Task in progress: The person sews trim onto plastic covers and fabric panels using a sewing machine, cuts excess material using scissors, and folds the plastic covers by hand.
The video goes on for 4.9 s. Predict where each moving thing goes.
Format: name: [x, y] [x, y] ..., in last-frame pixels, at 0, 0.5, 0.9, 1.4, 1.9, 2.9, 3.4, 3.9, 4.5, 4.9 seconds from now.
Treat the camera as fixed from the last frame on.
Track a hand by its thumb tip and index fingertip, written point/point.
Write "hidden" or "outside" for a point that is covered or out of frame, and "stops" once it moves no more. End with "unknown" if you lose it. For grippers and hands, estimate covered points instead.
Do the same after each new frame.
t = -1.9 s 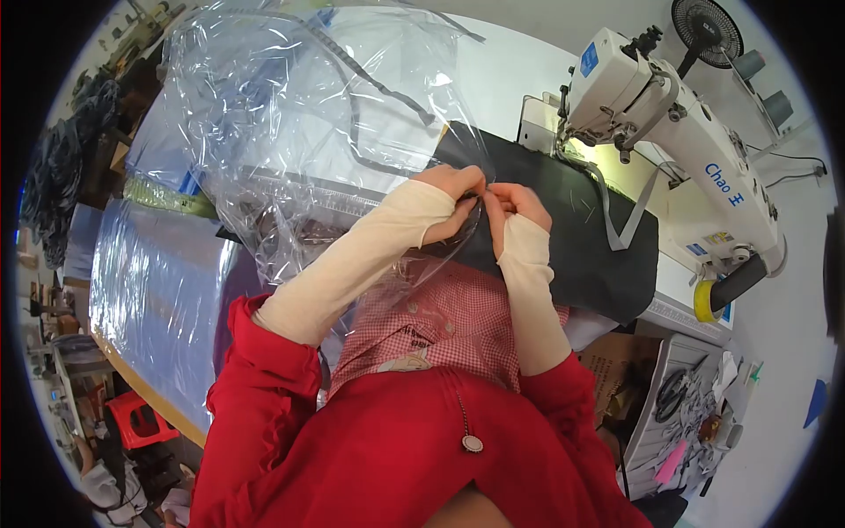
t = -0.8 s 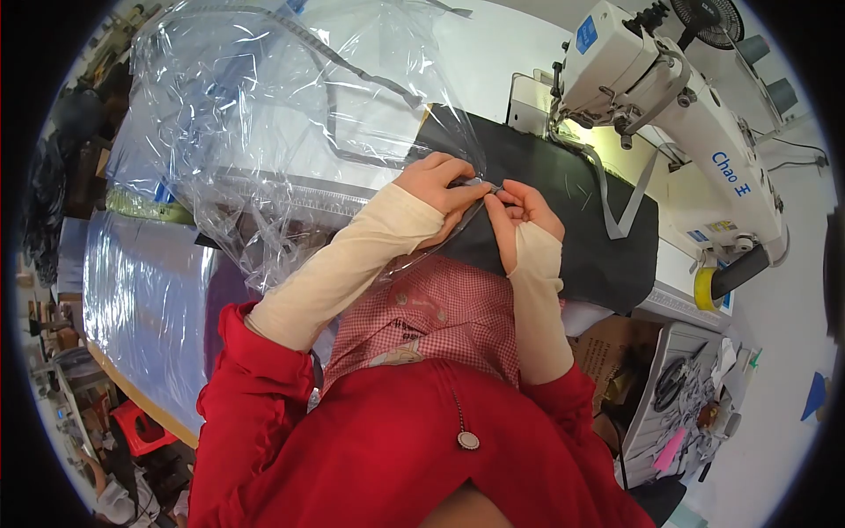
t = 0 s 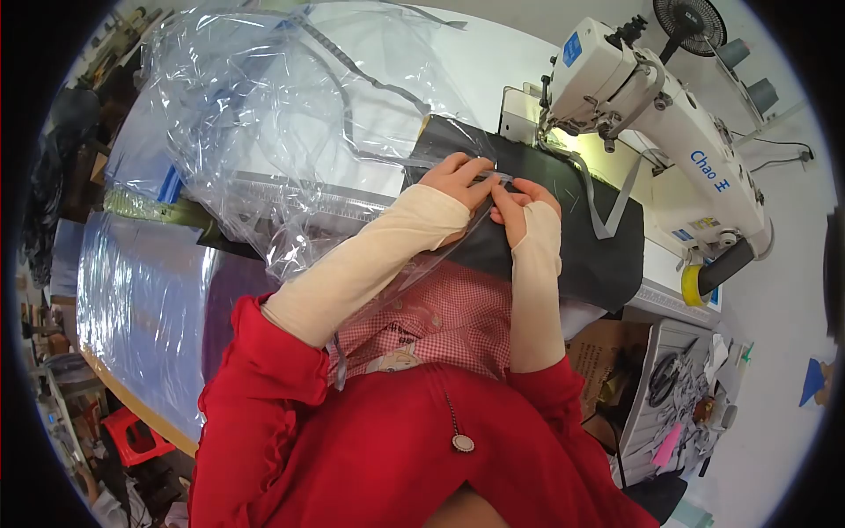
clear plastic cover with gray trim: [317, 148] [316, 150] [313, 152] [317, 145] [346, 116] [374, 105] stops
left hand: [472, 199]/[499, 178] [474, 200]/[502, 179] [472, 201]/[499, 179] [474, 194]/[499, 173] [505, 177]/[527, 158] [525, 161]/[536, 138] [527, 161]/[536, 136] [521, 150]/[533, 138] [525, 145]/[534, 134] [525, 137]/[532, 127]
right hand: [496, 186]/[511, 182] [504, 186]/[515, 179] [504, 179]/[509, 183] [490, 194]/[499, 183] [509, 202]/[519, 194] [532, 181]/[538, 174] [536, 183]/[541, 176] [535, 187]/[541, 180] [538, 181]/[544, 174] [539, 173]/[546, 167]

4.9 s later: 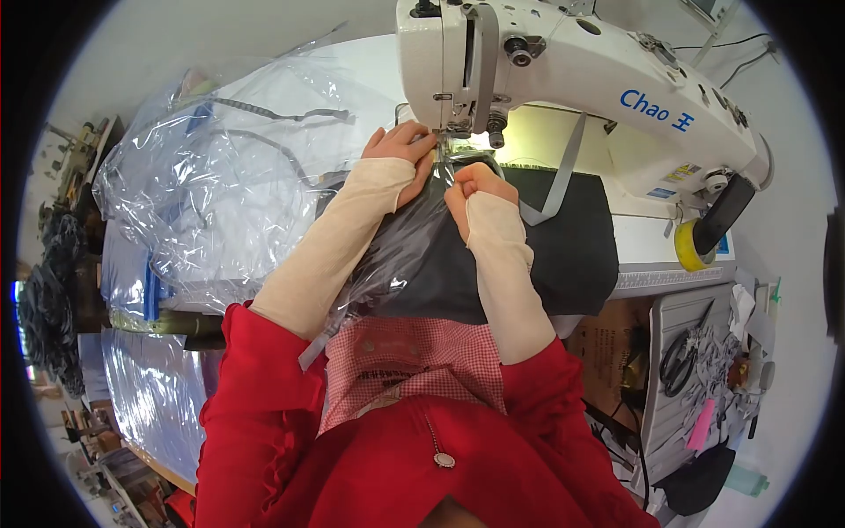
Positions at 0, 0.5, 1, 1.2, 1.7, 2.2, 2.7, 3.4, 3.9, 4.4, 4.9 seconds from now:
clear plastic cover with gray trim: [261, 191] [253, 191] [251, 194] [227, 214] [196, 262] [198, 195] [236, 202] [257, 214] [262, 203] [269, 158] [256, 157]
left hand: [426, 156]/[433, 140] [424, 142]/[429, 130] [423, 141]/[427, 127] [366, 170]/[376, 154] [196, 332]/[210, 324] [75, 185]/[85, 178] [137, 273]/[144, 263] [140, 275]/[132, 260] [140, 273]/[133, 258] [149, 237]/[147, 228] [380, 220]/[410, 151]
right hand: [452, 190]/[460, 180] [453, 175]/[459, 170] [453, 176]/[455, 169] [431, 190]/[419, 173] [367, 256]/[373, 244] [440, 309]/[441, 299] [440, 337]/[431, 332] [467, 340]/[456, 335] [475, 325]/[462, 318] [466, 243]/[458, 236] [458, 205]/[447, 195]

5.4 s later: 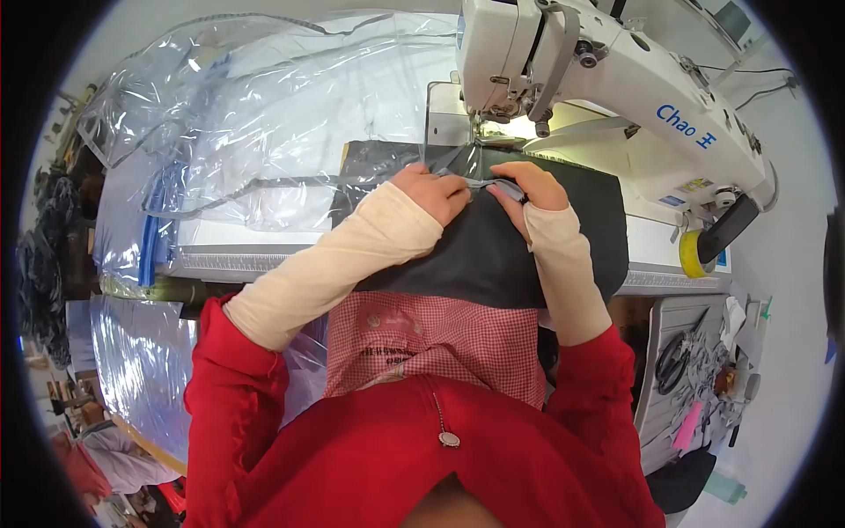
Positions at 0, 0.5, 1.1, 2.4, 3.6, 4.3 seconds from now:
clear plastic cover with gray trim: [284, 119] [282, 125] [282, 122] [292, 115] [268, 93] [75, 364]
left hand: [438, 216]/[458, 196] [473, 231]/[475, 192] [468, 227]/[471, 185] [483, 196]/[470, 146] [286, 3]/[277, 4] [242, 331]/[228, 340]

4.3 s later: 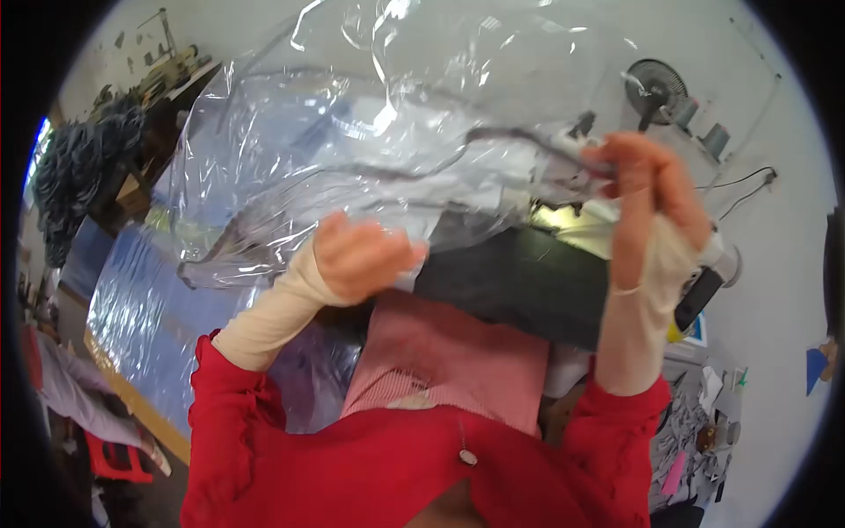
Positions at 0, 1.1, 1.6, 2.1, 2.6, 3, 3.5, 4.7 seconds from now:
clear plastic cover with gray trim: [376, 152] [387, 236] [381, 240] [369, 233] [393, 216] [403, 211] [406, 210] [401, 277]
left hand: [398, 257]/[411, 245] [222, 175]/[229, 168] [191, 75]/[191, 67] [498, 210]/[508, 202] [520, 209]/[519, 202] [518, 204]/[521, 198] [515, 197]/[516, 194] [407, 216]/[411, 187]
right hand: [626, 142]/[611, 134] [439, 404]/[433, 403] [464, 411]/[452, 368] [462, 369]/[453, 361] [465, 381]/[456, 370] [480, 386]/[470, 374] [492, 382]/[482, 372] [494, 397]/[488, 382]

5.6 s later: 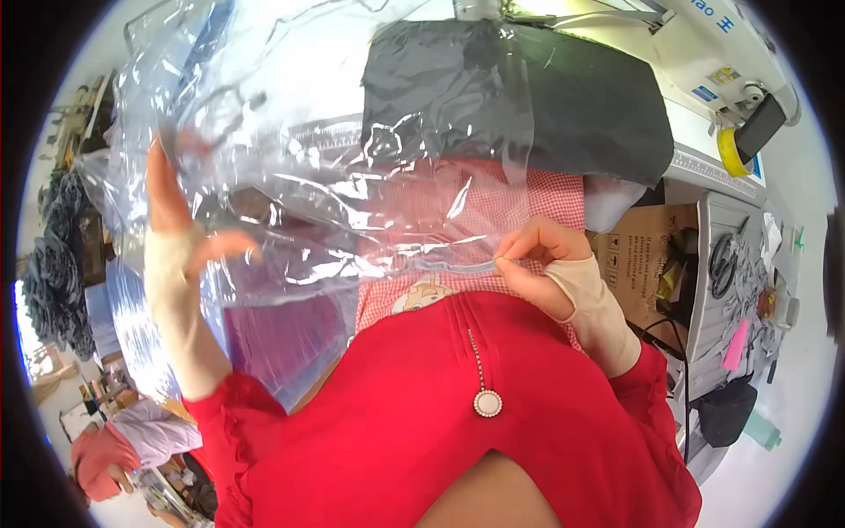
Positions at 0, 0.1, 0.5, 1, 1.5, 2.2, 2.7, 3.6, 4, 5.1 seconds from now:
clear plastic cover with gray trim: [317, 145] [331, 129] [311, 133] [322, 117] [333, 62] outside outside outside outside outside
left hand: [249, 239]/[182, 133] [286, 293]/[223, 188] [227, 244]/[205, 220] [243, 253]/[240, 225] [248, 185]/[261, 148] [262, 46]/[294, 12] [458, 64]/[496, 17] [494, 94]/[495, 53] [504, 67]/[494, 32] [525, 66]/[504, 22]
right hand: [503, 272]/[512, 265] [510, 263]/[519, 255] [506, 277]/[502, 241] [536, 315]/[519, 304] [558, 242]/[541, 228] [522, 95]/[516, 84] [519, 76]/[512, 64] [540, 63]/[533, 51] stops

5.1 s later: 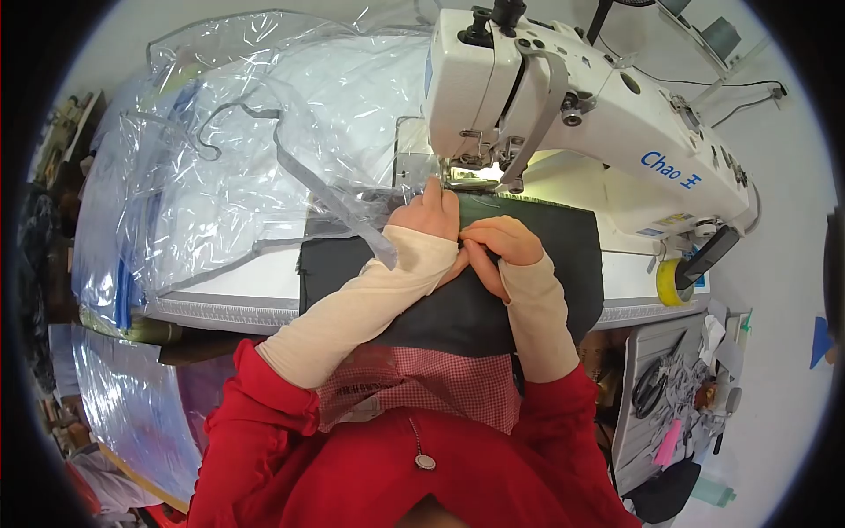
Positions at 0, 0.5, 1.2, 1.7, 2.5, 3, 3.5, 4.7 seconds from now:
clear plastic cover with gray trim: [277, 158] [270, 154] [209, 164] [185, 180] [203, 214] [250, 230] [265, 216] [284, 209]
left hand: [458, 245]/[443, 192] [428, 387]/[420, 376] [189, 260]/[119, 231] [100, 238]/[102, 239] [69, 216]/[66, 213] [82, 312]/[96, 298] [127, 266]/[114, 239] [128, 256]/[122, 244]
right hand: [472, 246]/[466, 236] [474, 248]/[467, 241] [293, 189]/[335, 109] [465, 274]/[450, 264] [420, 342]/[432, 315] [452, 379]/[475, 329] [453, 381]/[451, 370] [444, 398]/[431, 391]

